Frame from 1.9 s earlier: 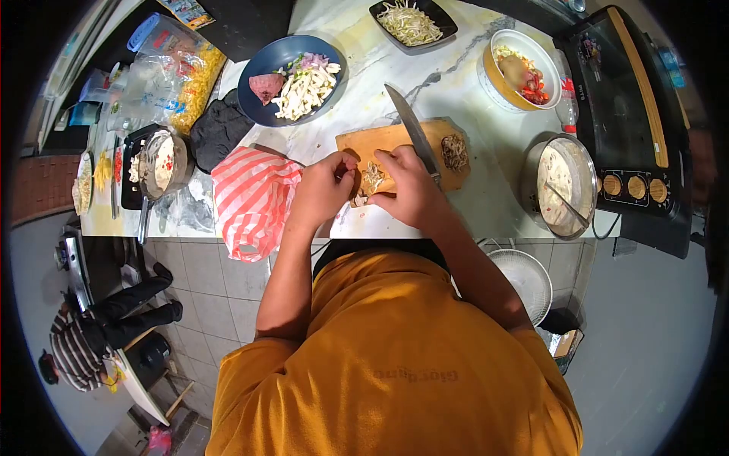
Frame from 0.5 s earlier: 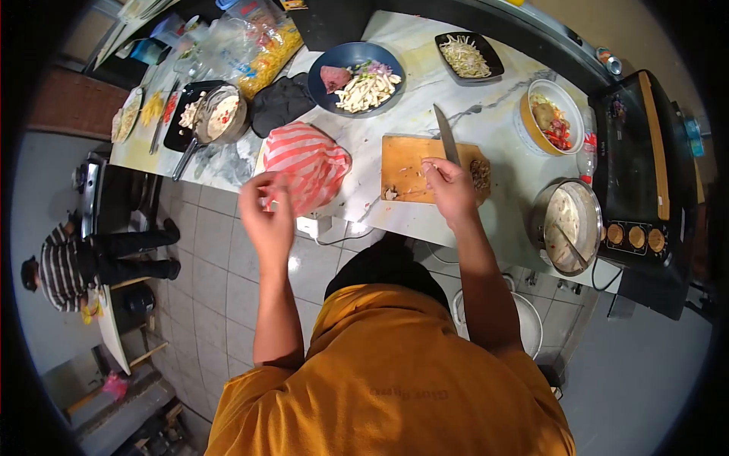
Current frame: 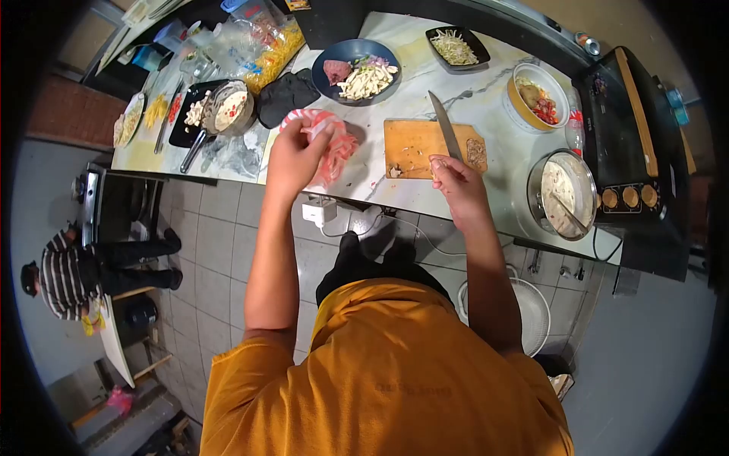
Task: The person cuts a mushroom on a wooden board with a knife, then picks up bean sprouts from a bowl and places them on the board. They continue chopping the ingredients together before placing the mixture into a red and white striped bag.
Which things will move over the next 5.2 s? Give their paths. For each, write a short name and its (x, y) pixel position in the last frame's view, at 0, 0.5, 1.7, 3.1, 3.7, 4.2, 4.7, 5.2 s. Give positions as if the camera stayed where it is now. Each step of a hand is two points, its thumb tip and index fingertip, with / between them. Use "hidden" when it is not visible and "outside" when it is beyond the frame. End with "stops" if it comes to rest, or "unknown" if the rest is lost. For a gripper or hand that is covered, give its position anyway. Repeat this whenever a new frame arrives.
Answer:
red and white striped plastic bag: (325, 146) (326, 145) (330, 113) (337, 124) stops
left hand: (328, 130)/(319, 127) (345, 113)/(361, 97) (287, 139)/(288, 137) (351, 166)/(334, 167) (394, 190)/(386, 184) (370, 186)/(368, 167) (382, 183)/(384, 162) (395, 164)/(402, 143)
right hand: (432, 161)/(427, 159) (368, 164)/(363, 159) (317, 121)/(325, 120) (408, 169)/(412, 145) (411, 160)/(407, 142) (412, 196)/(413, 183) (407, 183)/(411, 178) (419, 170)/(425, 156)

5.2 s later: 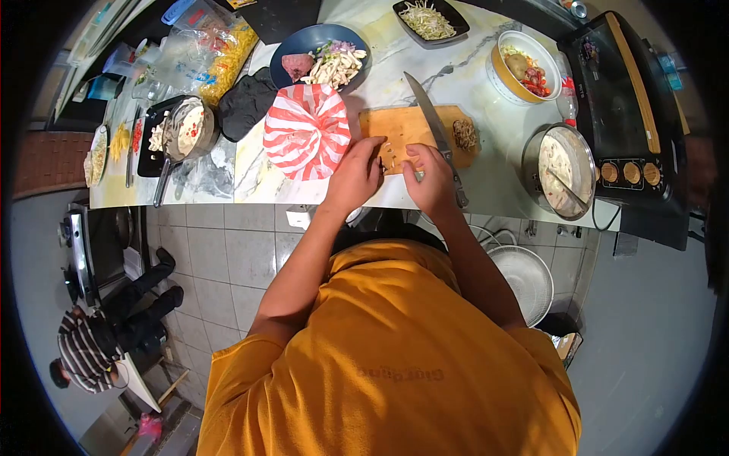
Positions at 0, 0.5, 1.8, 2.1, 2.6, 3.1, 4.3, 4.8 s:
red and white striped plastic bag: (306, 131) (306, 131) (306, 131) (306, 131) (309, 123) (305, 116) (314, 124) (313, 126)
left hand: (378, 163)/(382, 138) (383, 164)/(385, 137) (386, 151)/(382, 138) (384, 155)/(379, 139) (318, 152)/(302, 137) (277, 156)/(274, 158) (295, 158)/(290, 158) (287, 164)/(281, 162)
right hand: (405, 164)/(410, 148) (405, 149)/(411, 126) (394, 151)/(392, 141) (396, 149)/(397, 147) (408, 152)/(408, 150) (296, 136)/(301, 134) (409, 159)/(413, 141) (358, 145)/(355, 120)

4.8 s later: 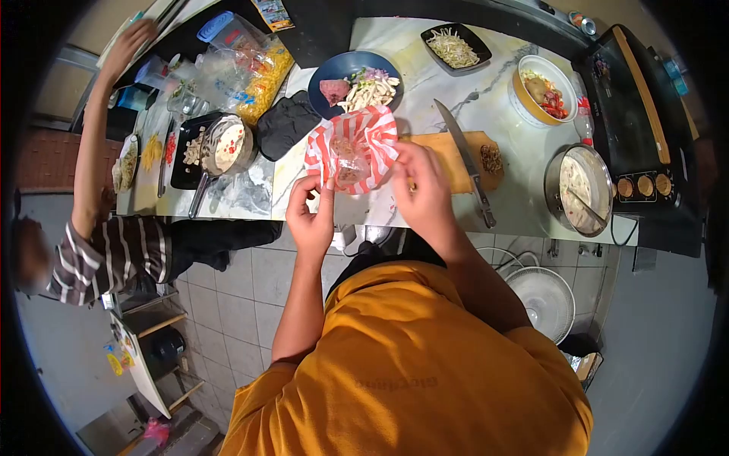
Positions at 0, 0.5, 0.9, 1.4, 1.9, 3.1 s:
red and white striped plastic bag: (352, 149) (344, 143) (345, 136) (357, 146) (349, 107) (349, 145)
left hand: (330, 184)/(324, 182) (329, 185)/(326, 184) (325, 168)/(323, 166) (305, 132)/(308, 132) (277, 114)/(278, 111) (304, 161)/(304, 159)
right hand: (398, 168)/(396, 146) (352, 149)/(349, 138) (346, 141)/(348, 133) (406, 134)/(406, 134) (405, 106)/(385, 79) (380, 138)/(377, 123)

